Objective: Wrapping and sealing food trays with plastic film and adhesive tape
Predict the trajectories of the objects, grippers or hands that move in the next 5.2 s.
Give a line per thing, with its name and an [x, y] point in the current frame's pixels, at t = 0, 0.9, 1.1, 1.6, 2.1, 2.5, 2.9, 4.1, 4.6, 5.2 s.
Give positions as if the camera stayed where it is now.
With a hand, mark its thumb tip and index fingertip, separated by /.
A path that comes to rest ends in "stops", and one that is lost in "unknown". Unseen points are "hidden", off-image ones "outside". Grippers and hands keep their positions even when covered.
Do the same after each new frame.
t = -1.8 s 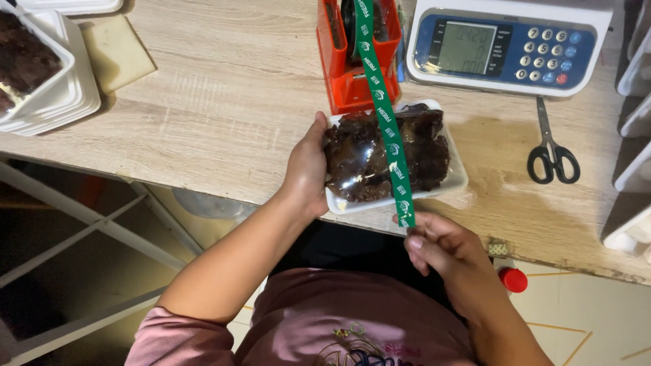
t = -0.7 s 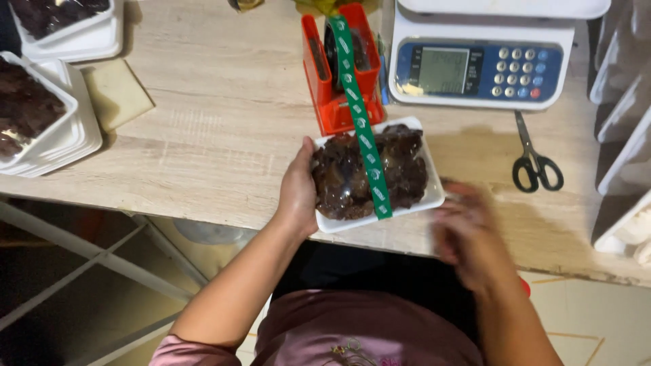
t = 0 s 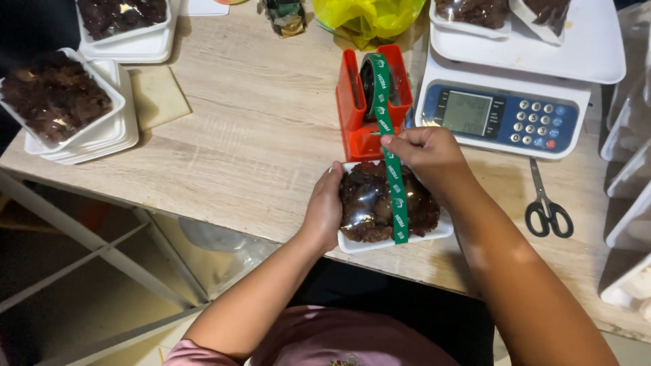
wrapped white tray of dark mushrooms: [392, 203] [393, 209] [394, 212] [396, 221] [414, 242] [414, 196] outside outside stops
green printed adhesive tape: [384, 122] [383, 128] [376, 90] stops
left hand: [343, 159]/[357, 162] [349, 163]/[365, 162] [343, 171]/[365, 168] [361, 197]/[389, 187] [368, 201]/[394, 202] [310, 188]/[324, 162] [324, 191]/[334, 183] outside/[13, 135] unknown
right hand: [385, 143]/[387, 158] [383, 153]/[387, 159] [387, 158]/[390, 166] [402, 186]/[395, 171] [459, 174]/[434, 189] [489, 154]/[466, 154] outside [618, 192]/[580, 168] [623, 243]/[613, 226] [599, 246]/[600, 244]

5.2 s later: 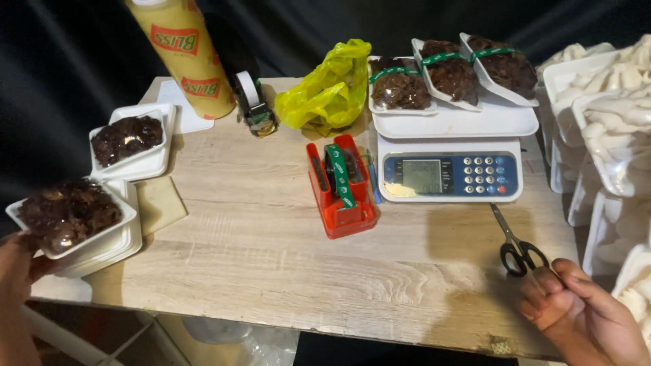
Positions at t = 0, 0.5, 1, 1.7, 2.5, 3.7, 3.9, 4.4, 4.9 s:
wrapped white tray of dark mushrooms: [70, 216] [57, 205] [318, 295] [374, 290] [374, 290] [377, 286] [375, 281] [381, 280] [386, 283]
green printed adhesive tape: [338, 173] [338, 173] [338, 173] [338, 173] [365, 232] [370, 242] stops
left hand: [44, 239]/[51, 227] [21, 234]/[28, 226] [266, 268]/[291, 263] [350, 226]/[337, 216] [349, 221]/[339, 219] [319, 265]/[343, 261] [314, 258]/[341, 256] [318, 257]/[345, 256] [319, 259]/[348, 255]
right hand: [566, 279]/[567, 277] [570, 282]/[561, 275] [430, 293]/[405, 277] [379, 211]/[379, 206] [404, 336]/[392, 337] outside/[411, 363] outside/[399, 355] outside/[395, 352] outside/[398, 352]

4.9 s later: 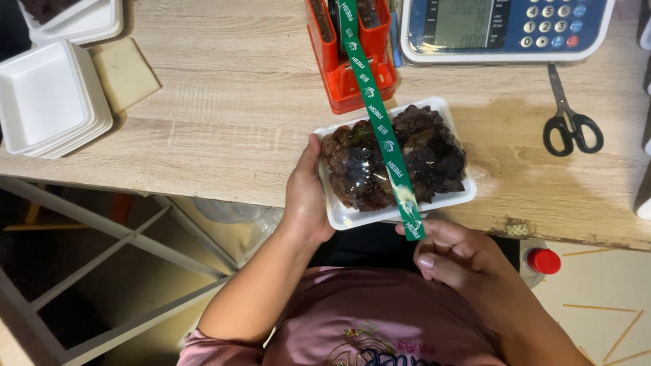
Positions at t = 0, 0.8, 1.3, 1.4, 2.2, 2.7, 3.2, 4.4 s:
wrapped white tray of dark mushrooms: [395, 163] [399, 166] [385, 167] [388, 167] [389, 167] [394, 173] [423, 218] outside
green printed adhesive tape: [377, 114] [368, 102] [362, 89] [363, 83] [366, 81] [347, 14] stops
left hand: [314, 135]/[350, 132] [314, 137]/[353, 140] [309, 143]/[341, 133] [311, 143]/[337, 135] [318, 137]/[345, 128] [325, 149]/[352, 129] [375, 188]/[405, 180] [311, 139]/[356, 135]
right hand: [418, 258]/[400, 235] [403, 215]/[406, 245] [407, 80]/[401, 88] [370, 67]/[375, 95] [360, 79]/[381, 98] [374, 107]/[378, 111] [427, 179]/[410, 177] outside

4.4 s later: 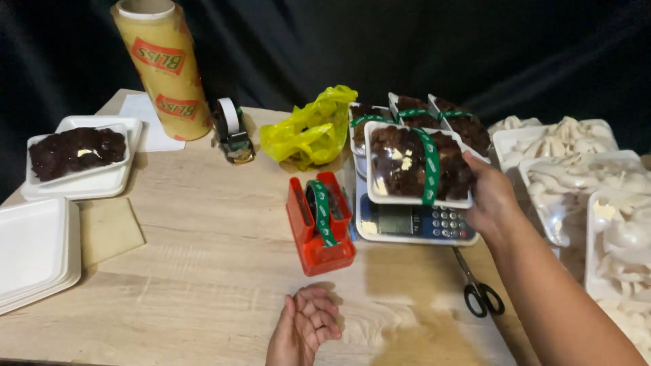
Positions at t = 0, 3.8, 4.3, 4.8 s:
wrapped white tray of dark mushrooms: [419, 165] [431, 107] stops
wrapped white tray of dark mushrooms: [78, 154] [81, 144] [84, 138] [131, 92]
left hand: [286, 295]/[325, 291] [91, 158]/[97, 154] [95, 154]/[94, 151] [141, 136]/[142, 128]
right hand: [462, 156]/[453, 156] [418, 351]/[417, 340] [394, 343]/[416, 299] [389, 317]/[410, 280]

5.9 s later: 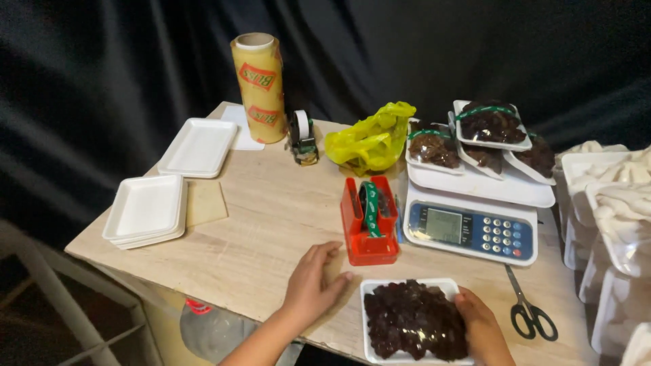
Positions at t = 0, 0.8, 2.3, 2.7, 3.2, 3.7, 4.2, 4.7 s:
wrapped white tray of dark mushrooms: [415, 320] [403, 311] [405, 308] [415, 314] [391, 290] [400, 294] stops
green printed adhesive tape: [369, 206] [374, 191] [410, 248] [401, 240] [399, 238] [399, 241] [396, 240] [390, 237]
left hand: [351, 273]/[342, 243] [372, 243]/[366, 228] [366, 277]/[373, 286] [370, 280]/[389, 285] [344, 260]/[366, 265] stops
right hand: [457, 291]/[445, 285] [378, 213]/[379, 221] [446, 349]/[436, 342] [444, 352]/[435, 349] outside/[417, 353] outside/[416, 349] [419, 354]/[411, 357] [411, 337]/[410, 343]

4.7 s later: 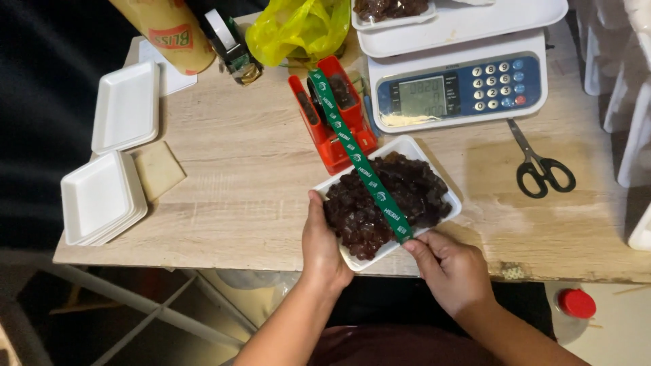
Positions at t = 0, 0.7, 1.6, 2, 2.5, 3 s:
wrapped white tray of dark mushrooms: [387, 203] [379, 210] [381, 210] [393, 240] [433, 279] [404, 238]
green printed adhesive tape: [353, 150] [341, 144] [335, 123] [320, 109] stops
left hand: [312, 192]/[346, 183] [316, 188]/[342, 184] [318, 188]/[346, 181] [333, 227]/[365, 209] [353, 232]/[384, 228] [316, 205]/[353, 188]
right hand: [411, 245]/[412, 250] [358, 143]/[363, 146] [354, 149]/[360, 154] [381, 203]/[387, 203] [416, 239]/[393, 228] [463, 187]/[453, 204]

